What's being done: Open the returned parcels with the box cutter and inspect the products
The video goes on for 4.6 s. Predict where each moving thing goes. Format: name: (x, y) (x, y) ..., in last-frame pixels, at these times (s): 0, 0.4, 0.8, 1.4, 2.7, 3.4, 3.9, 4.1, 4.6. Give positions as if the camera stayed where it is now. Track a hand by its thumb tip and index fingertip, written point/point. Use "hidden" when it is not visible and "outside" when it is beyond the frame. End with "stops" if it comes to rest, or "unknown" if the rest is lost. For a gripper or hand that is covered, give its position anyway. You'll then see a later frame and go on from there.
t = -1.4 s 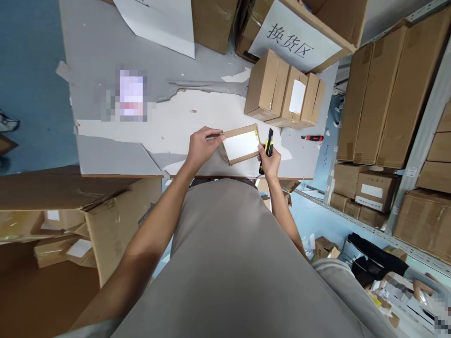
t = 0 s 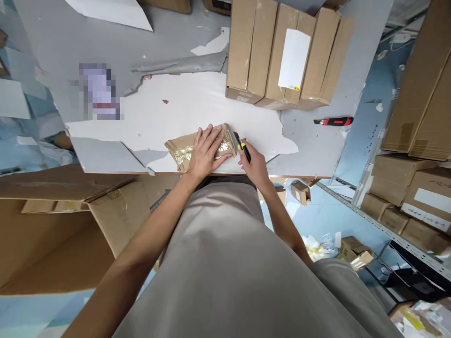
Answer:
small taped cardboard parcel: (201, 148) (197, 149) (197, 149) (199, 149) (201, 149) (201, 148) (200, 147) (195, 140) (201, 144)
black and yellow box cutter: (244, 149) (238, 147) (236, 149) (237, 151) (238, 155) (261, 150) stops
left hand: (233, 156)/(228, 135) (234, 157)/(229, 135) (232, 155)/(230, 133) (230, 152)/(229, 131) (234, 156)/(227, 140) (233, 157)/(225, 145) (224, 159)/(222, 156) (219, 161)/(220, 156) (228, 164)/(223, 153)
right hand: (237, 148)/(236, 141) (232, 149)/(231, 141) (234, 150)/(236, 140) (238, 155)/(238, 152) (240, 159)/(240, 148) (258, 149)/(258, 142) (263, 149)/(267, 141) (262, 150)/(266, 141) (259, 149)/(263, 140)

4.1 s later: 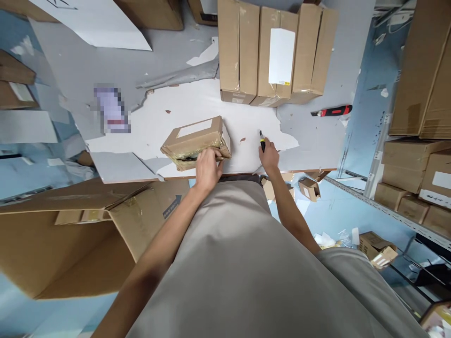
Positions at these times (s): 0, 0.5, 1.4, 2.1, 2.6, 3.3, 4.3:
small taped cardboard parcel: (197, 144) (202, 146) (205, 148) (204, 147) (204, 148) (214, 145) (192, 156)
black and yellow box cutter: (262, 144) (261, 144) (257, 148) (258, 148) (257, 148) (258, 150) (228, 154)
left hand: (221, 161)/(221, 156) (230, 163)/(223, 153) (217, 154)/(227, 140) (221, 149)/(227, 141) (220, 167)/(226, 155) (220, 163)/(215, 160) (213, 158)/(213, 146)
right hand: (262, 147)/(266, 138) (259, 147)/(262, 138) (255, 149)/(257, 141) (257, 149)/(257, 142) (257, 150)/(257, 142) (254, 142)/(252, 143) (221, 156)/(222, 151)

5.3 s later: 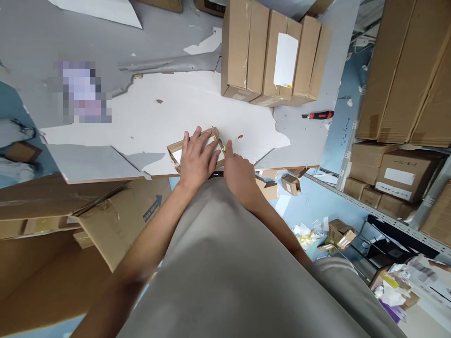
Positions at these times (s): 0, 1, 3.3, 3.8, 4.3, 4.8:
small taped cardboard parcel: (196, 152) (200, 152) (217, 145) stops
black and yellow box cutter: (224, 150) (233, 160) (253, 147) (249, 146) (210, 153) (203, 155)
left hand: (218, 152)/(220, 141) (216, 153)/(217, 143) (185, 135)/(195, 130) (196, 153)/(191, 154) stops
right hand: (227, 160)/(226, 140) (235, 162)/(227, 146) (250, 147)/(247, 144) (241, 147)/(247, 136) (211, 157)/(212, 151) (210, 157)/(207, 156)

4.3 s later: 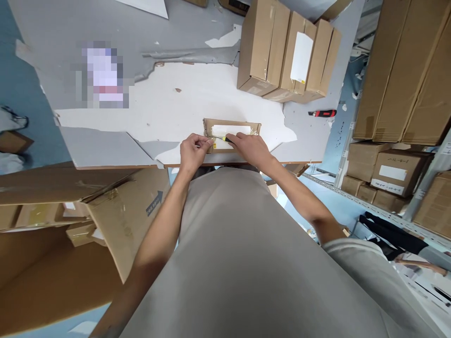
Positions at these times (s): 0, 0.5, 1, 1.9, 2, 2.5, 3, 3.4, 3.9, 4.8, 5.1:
small taped cardboard parcel: (231, 135) (231, 136) (235, 137) (245, 139) (245, 139) (249, 140) (229, 132) stops
black and yellow box cutter: (229, 140) (222, 141) (247, 144) (286, 150) (285, 152) (279, 155) (269, 143) (266, 143) (266, 133) (276, 137) (272, 135)
left hand: (212, 139)/(207, 142) (213, 142)/(208, 144) (215, 142)/(212, 145) (221, 137)/(219, 140) (222, 137)/(220, 140) (228, 136)/(224, 140) (209, 136)/(202, 141) (205, 138)/(201, 141) (209, 131)/(202, 138) (207, 138)/(202, 142) (207, 137)/(202, 142)

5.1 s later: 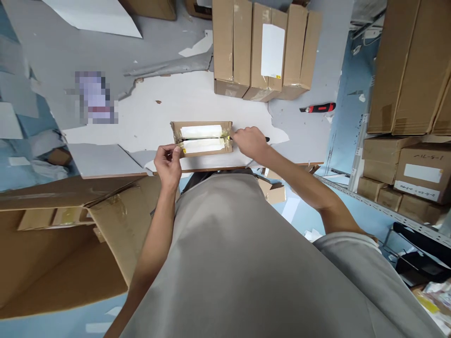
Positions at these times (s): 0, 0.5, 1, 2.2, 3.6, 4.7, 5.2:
small taped cardboard parcel: (202, 137) (205, 138) (203, 136) (186, 144) (194, 150) (194, 153) (182, 155)
black and yellow box cutter: (249, 139) (254, 138) (242, 141) (220, 147) (235, 155) (245, 147) (221, 150)
left hand: (179, 146)/(175, 151) (202, 141)/(200, 129) (219, 134)/(228, 124) (204, 143)/(207, 129) (225, 160)/(217, 145) (168, 151)/(162, 150) (147, 151)/(153, 160)
right hand: (238, 142)/(235, 142) (247, 135)/(249, 141) (235, 139)/(235, 145) (219, 150)/(219, 137) (236, 157)/(228, 146) (240, 143)/(239, 147) (208, 146)/(217, 152)

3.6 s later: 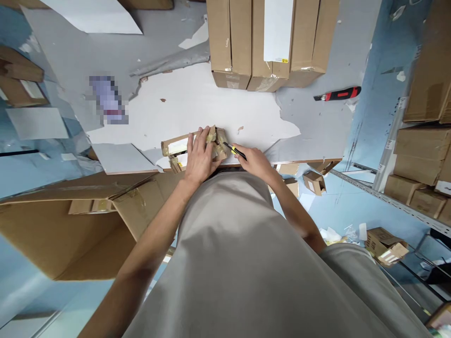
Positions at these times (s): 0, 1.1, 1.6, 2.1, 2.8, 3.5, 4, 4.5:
small taped cardboard parcel: (195, 148) (197, 151) (185, 153) (182, 141) (171, 132) stops
black and yellow box cutter: (238, 153) (250, 143) (219, 150) (197, 136) (204, 144) (201, 141) (204, 142) (208, 143)
left hand: (227, 158)/(220, 143) (170, 150)/(167, 148) (153, 150)/(160, 158) (151, 132)/(163, 128) (190, 134)/(193, 118) (192, 133)/(194, 116) stops
right hand: (238, 155)/(231, 144) (244, 139)/(244, 143) (210, 144)/(219, 150) (198, 139)/(204, 144) (204, 144)/(206, 136) (206, 145)/(209, 132) unknown

